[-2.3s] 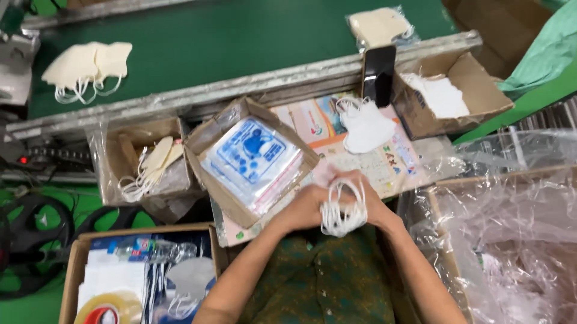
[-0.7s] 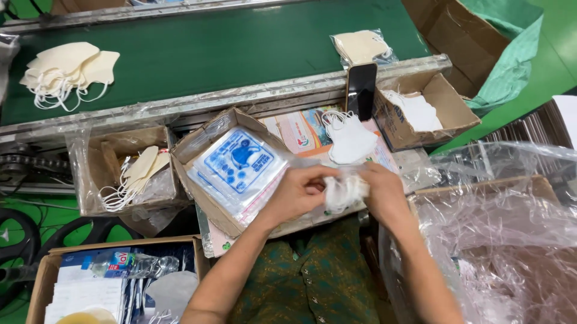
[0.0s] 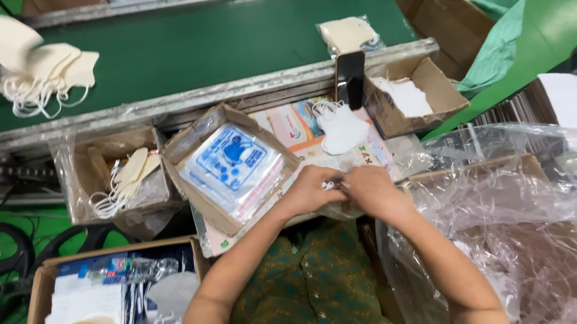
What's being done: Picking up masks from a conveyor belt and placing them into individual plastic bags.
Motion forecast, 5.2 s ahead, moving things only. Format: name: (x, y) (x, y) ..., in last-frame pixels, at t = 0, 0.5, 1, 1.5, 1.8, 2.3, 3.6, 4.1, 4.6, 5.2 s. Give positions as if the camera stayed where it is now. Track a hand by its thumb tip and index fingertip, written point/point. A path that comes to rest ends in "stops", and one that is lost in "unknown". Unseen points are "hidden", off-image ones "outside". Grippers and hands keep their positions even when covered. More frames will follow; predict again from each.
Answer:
stack of cream masks: (341, 196) (345, 197) (350, 207) (350, 191) (354, 201) (354, 208) (309, 152) outside stops
clear plastic bag: (341, 191) (345, 186) (350, 199) (350, 187) (352, 195) (350, 202) (307, 147) outside stops
left hand: (344, 200)/(345, 180) (337, 187)/(339, 155) (342, 199)/(346, 159) (339, 185)/(331, 144) (341, 192)/(336, 154) (298, 168)/(312, 141) (243, 136)/(236, 122) (244, 151)/(239, 137) (261, 148)/(260, 135) (215, 91)/(212, 79)
right hand: (348, 209)/(352, 195) (374, 157)/(379, 149) (408, 157)/(411, 152) (459, 196)/(466, 178) (375, 193)/(368, 174) (393, 187)/(380, 173) (336, 134)/(348, 133) (337, 120)/(336, 108) (424, 85)/(427, 78) (305, 174)/(302, 174)

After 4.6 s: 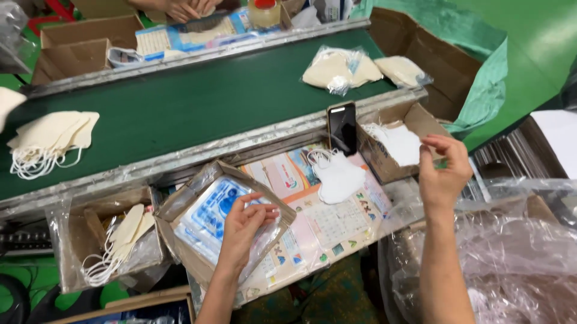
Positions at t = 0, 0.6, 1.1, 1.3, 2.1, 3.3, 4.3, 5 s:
stack of cream masks: (54, 135) (54, 135) (54, 135) (108, 115) (323, 251) (320, 264) (331, 248) (317, 242)
clear plastic bag: hidden hidden hidden (228, 229) (228, 229) (228, 229) (228, 225) (282, 230)
left hand: (263, 207)/(262, 193) (218, 151)/(215, 141) (161, 132)/(111, 92) (145, 126)/(105, 104) (284, 244)/(287, 218) (323, 275)/(300, 237) (244, 224)/(245, 225) (286, 246)/(276, 224)
right hand: (419, 145)/(421, 139) (308, 227)/(305, 227) (305, 227)/(302, 228) (304, 225)/(301, 226) (348, 246)/(339, 209) (324, 274)/(323, 243) (326, 256)/(331, 236) (306, 252)/(310, 235)

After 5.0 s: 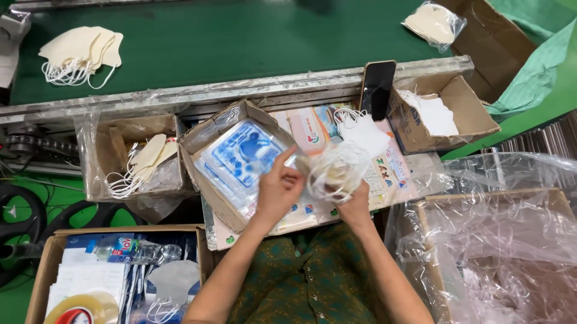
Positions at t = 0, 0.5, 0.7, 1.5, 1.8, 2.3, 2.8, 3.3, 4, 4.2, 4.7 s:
stack of cream masks: (338, 174) (347, 194) (353, 197) (349, 223) (361, 216) (367, 223) (385, 218) (378, 228) (347, 197) (346, 71) (367, 26)
clear plastic bag: (302, 165) (346, 182) (336, 191) (347, 215) (359, 207) (365, 216) (382, 213) (373, 223) (345, 192) (344, 64) (369, 26)
left hand: (306, 177)/(299, 154) (342, 213)/(348, 182) (335, 207)/(327, 140) (346, 215)/(355, 195) (349, 201)/(353, 165) (355, 212)/(360, 172) (369, 211)/(370, 174) (346, 199)/(361, 190) (319, 172)/(307, 161) (250, 137)/(240, 122) (265, 160)/(260, 144)
right hand: (323, 188)/(329, 173) (360, 195)/(356, 181) (361, 208)/(364, 194) (353, 220)/(354, 212) (382, 181)/(383, 172) (515, 207)/(520, 201) (486, 248)/(499, 220) (410, 215)/(397, 201) (369, 185)/(385, 177) (377, 87)/(385, 70) (347, 94)/(351, 89)

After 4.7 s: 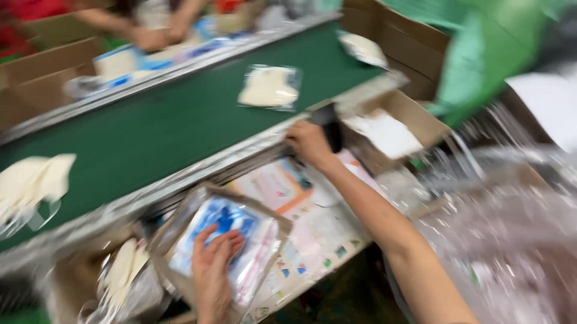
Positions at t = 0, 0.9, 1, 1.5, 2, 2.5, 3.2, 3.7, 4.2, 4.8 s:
stack of cream masks: (34, 184) (34, 184) (34, 184) (34, 184) (68, 153) (266, 210) (322, 230) (326, 255) (323, 261) (326, 286)
left hand: (226, 242)/(217, 226) (282, 243)/(273, 222) (286, 233)/(277, 214) (157, 173)/(150, 170) (102, 160)/(65, 142) (250, 214)/(254, 204) (339, 266)/(314, 236) (334, 270)/(306, 233) (329, 268)/(289, 233) (327, 295)/(331, 255)
right hand: (286, 143)/(287, 137) (576, 248)/outside (554, 239)/(547, 231) (305, 231)/(299, 226) (322, 226)/(311, 226) (299, 190)/(288, 152) (340, 231)/(342, 208) (340, 254)/(330, 228) (325, 257)/(325, 228) (322, 282)/(310, 260)

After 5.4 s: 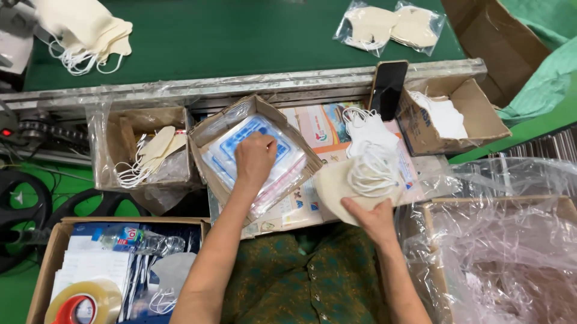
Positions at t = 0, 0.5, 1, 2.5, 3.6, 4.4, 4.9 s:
stack of cream masks: (359, 184) (351, 166) (369, 181) (368, 218) (384, 220) (378, 246) (361, 159)
clear plastic bag: (257, 148) (315, 155) (369, 176) (369, 208) (385, 214) (376, 236) (359, 151)
left hand: (274, 142)/(273, 141) (315, 167)/(311, 145) (359, 199)/(368, 173) (361, 200)/(369, 164) (375, 214)/(385, 176) (340, 191)/(350, 191) (298, 125)/(292, 105)
right hand: (344, 202)/(348, 190) (346, 180)/(343, 168) (373, 190)/(376, 180) (399, 184)/(405, 173) (456, 252)/(475, 215) (434, 226)/(422, 224) (395, 143)/(410, 145)

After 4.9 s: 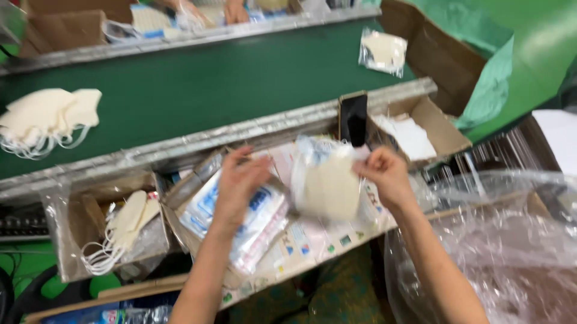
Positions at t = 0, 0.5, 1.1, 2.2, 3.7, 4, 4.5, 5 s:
stack of cream masks: (330, 187) (385, 56) stops
clear plastic bag: (326, 180) (388, 58) stops
stack of cream masks: (50, 113) (50, 113) (50, 113) (180, 78) (333, 223) (339, 234) (344, 246) (346, 222)
left hand: (259, 170)/(250, 150) (194, 141)/(189, 127) (153, 99)/(118, 76) (169, 92)/(169, 79) (351, 248)/(321, 204) (353, 253)/(323, 207) (338, 256)/(349, 237) (263, 213)/(258, 208)
right hand: (358, 167)/(372, 167) (311, 157)/(306, 154) (327, 182)/(322, 180) (340, 186)/(337, 181) (338, 243)/(339, 219) (337, 240)/(339, 218) (330, 241)/(333, 218) (334, 240)/(338, 224)

